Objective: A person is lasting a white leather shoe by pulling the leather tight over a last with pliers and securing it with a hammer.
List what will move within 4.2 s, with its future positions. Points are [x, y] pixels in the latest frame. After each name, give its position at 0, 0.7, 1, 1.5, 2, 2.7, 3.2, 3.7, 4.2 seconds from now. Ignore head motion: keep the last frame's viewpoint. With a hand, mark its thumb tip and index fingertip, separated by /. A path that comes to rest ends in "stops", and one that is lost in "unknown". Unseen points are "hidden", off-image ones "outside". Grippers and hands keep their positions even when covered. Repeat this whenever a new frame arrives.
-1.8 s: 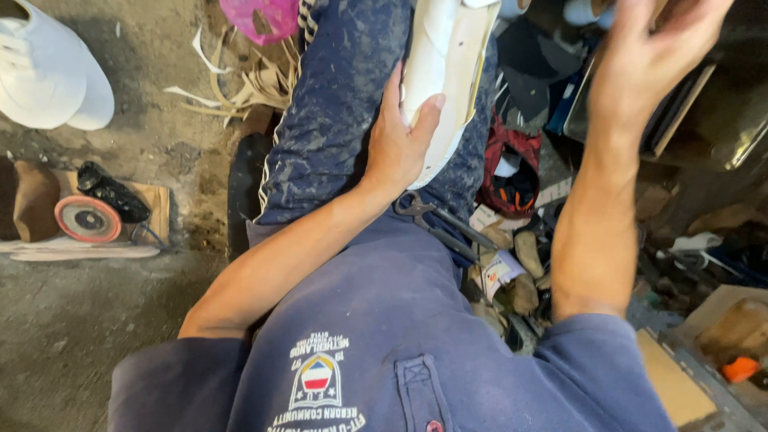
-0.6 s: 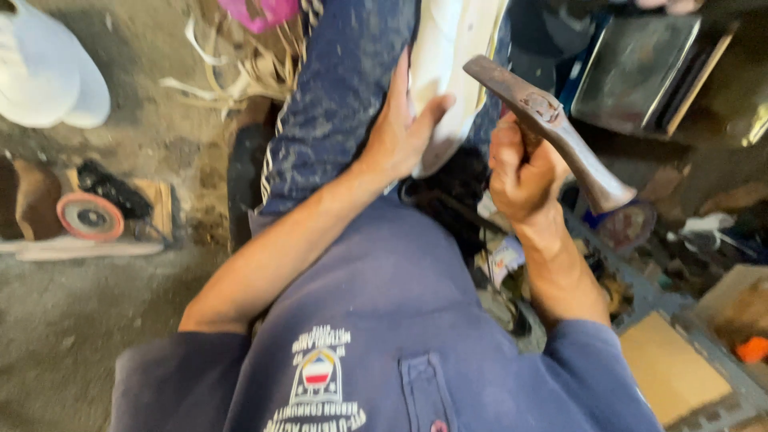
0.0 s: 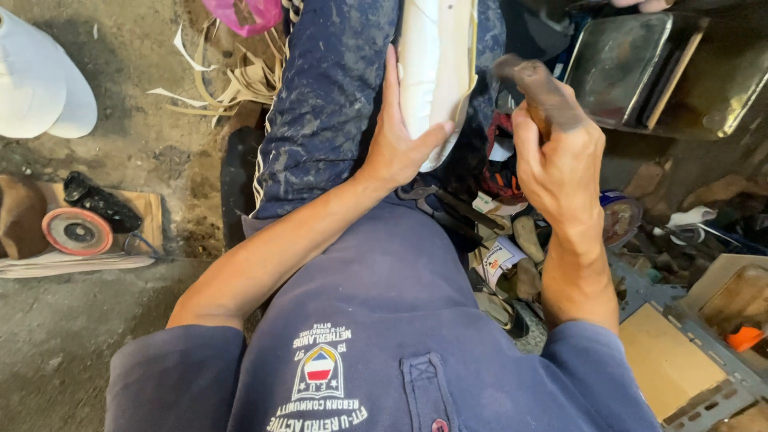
cobbler's hammer: [542, 96] [542, 65] [495, 96] [478, 140] [462, 157] [486, 126] [421, 132] [480, 118] [466, 130]
left hand: [452, 124]/[389, 48] [441, 126]/[397, 47] [445, 124]/[397, 46] [445, 124]/[397, 48] [440, 128]/[392, 41] [394, 120]/[398, 53] [396, 127]/[391, 55] [396, 107]/[389, 42] [401, 100]/[388, 35]
right hand: [525, 111]/[530, 87] [495, 70]/[496, 60] [490, 106]/[496, 111] [474, 149]/[469, 129] [488, 149]/[479, 154] [462, 144]/[465, 128] [404, 129]/[411, 115] [452, 122]/[476, 124] [424, 116]/[440, 113]

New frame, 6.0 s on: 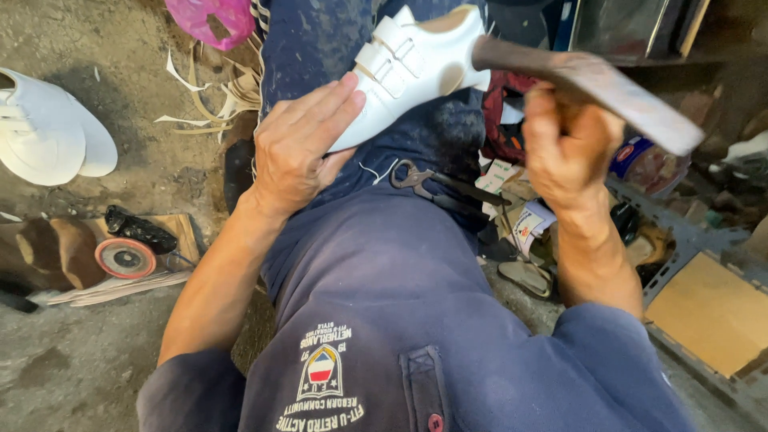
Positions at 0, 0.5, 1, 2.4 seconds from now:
white leather shoe on a last: [406, 74] [432, 57] [468, 105] [401, 29]
lasting pliers: [442, 190] [442, 190] [442, 190] [425, 115]
left hand: [361, 134]/[361, 98] [438, 108]/[410, 24] [467, 144]/[484, 66] [374, 73]/[368, 26]

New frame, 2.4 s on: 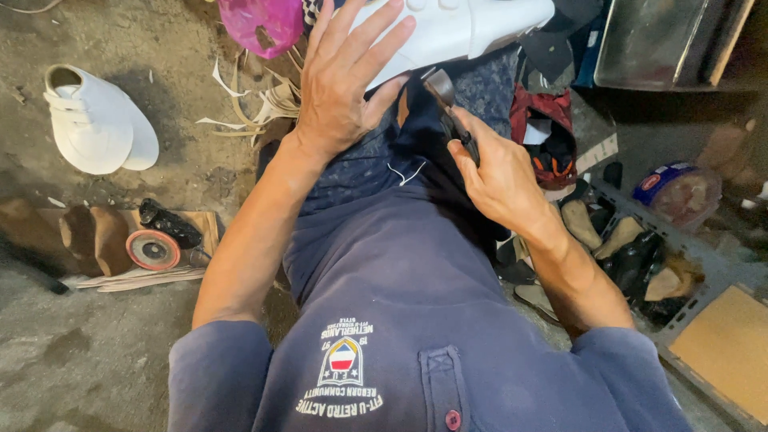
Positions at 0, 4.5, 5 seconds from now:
white leather shoe on a last: [438, 30] [468, 31] [452, 58]
lasting pliers: [454, 115] [488, 114] [513, 92]
left hand: [409, 72]/[408, 26] [437, 63]/[433, 4] [446, 69]/[445, 54]
right hand: [457, 146]/[454, 109] [490, 134]/[492, 136] [520, 114]/[526, 100]

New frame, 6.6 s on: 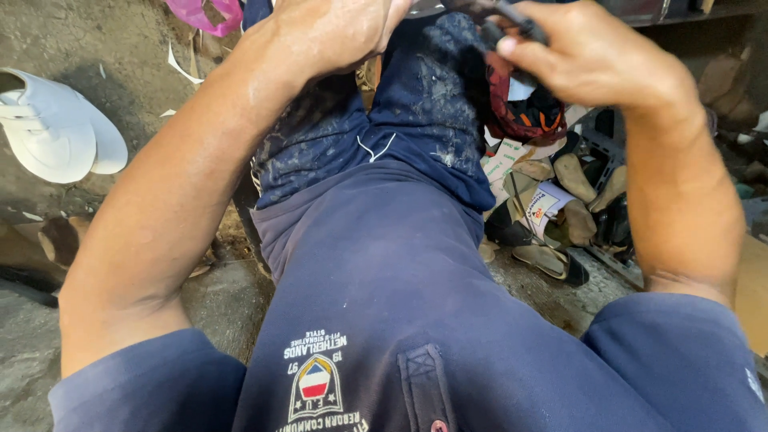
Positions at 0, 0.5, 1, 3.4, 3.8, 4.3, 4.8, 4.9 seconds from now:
white leather shoe on a last: [422, 6] [413, 12] hidden outside outside outside outside outside
lasting pliers: [502, 19] [506, 24] [476, 66] [435, 169] stops
left hand: [321, 90]/[307, 75] [329, 97]/[312, 81] [329, 116]/[310, 102] [401, 8]/outside [399, 1]/outside [403, 0]/outside [404, 6]/outside outside
right hand: [508, 47]/[518, 53] [503, 33]/[509, 9] [475, 70]/[482, 78] outside outside outside outside outside

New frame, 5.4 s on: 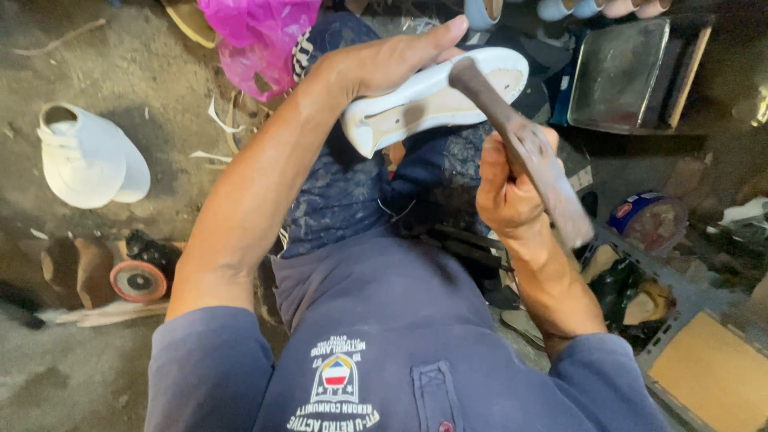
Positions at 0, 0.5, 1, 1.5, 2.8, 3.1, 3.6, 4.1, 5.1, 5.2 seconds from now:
white leather shoe on a last: [434, 98] [434, 91] [437, 91] [465, 162] [448, 131] [459, 116] stops
cobbler's hammer: [523, 144] [511, 147] [551, 108] [621, 162] [499, 61] [537, 129] [506, 178] [548, 159] hidden hidden
left hand: [465, 15]/[475, 82] [456, 5]/[476, 57] [463, 25]/[465, 71] [443, 205]/[450, 140] [457, 155]/[453, 110] [454, 149]/[447, 99] [448, 137]/[440, 83] [450, 136]/[441, 84] [455, 145]/[445, 96] [453, 144]/[444, 95]
right hand: [485, 144]/[486, 134] [462, 141]/[470, 123] [519, 116]/[520, 108] [599, 169]/[602, 160] [509, 82]/[519, 72] [515, 138]/[526, 124] [493, 177]/[497, 174] [515, 149]/[523, 139] unknown

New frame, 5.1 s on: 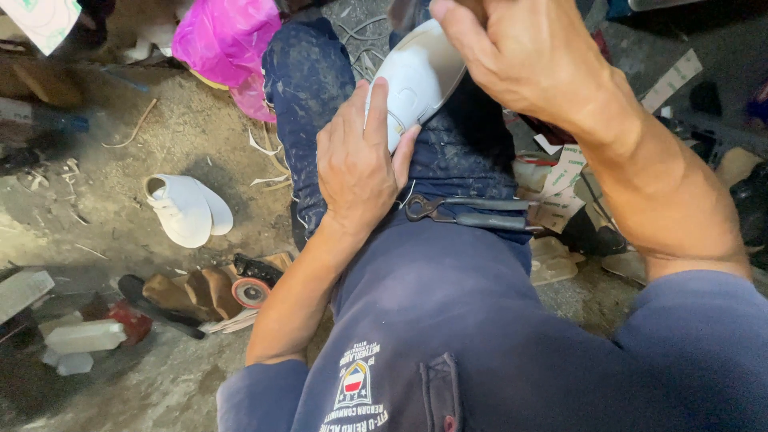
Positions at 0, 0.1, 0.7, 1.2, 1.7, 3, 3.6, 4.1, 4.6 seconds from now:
white leather shoe on a last: [408, 94] [405, 98] [409, 90] [396, 96] [392, 93] [292, 181] [289, 169] [262, 165] [392, 136]
cobbler's hammer: hidden hidden [508, 117] [502, 66] outside hidden hidden hidden hidden
lasting pliers: [466, 214] [466, 214] [466, 214] [466, 214] [466, 214] [480, 185] [489, 172] [487, 168] [490, 152]
left hand: [415, 127]/[381, 85] [413, 128]/[380, 84] [403, 121]/[370, 74] [416, 123]/[373, 76] [408, 133]/[406, 116] [221, 196]/[278, 126] [218, 176]/[286, 112] [253, 207]/[292, 116] [384, 162]/[402, 116]

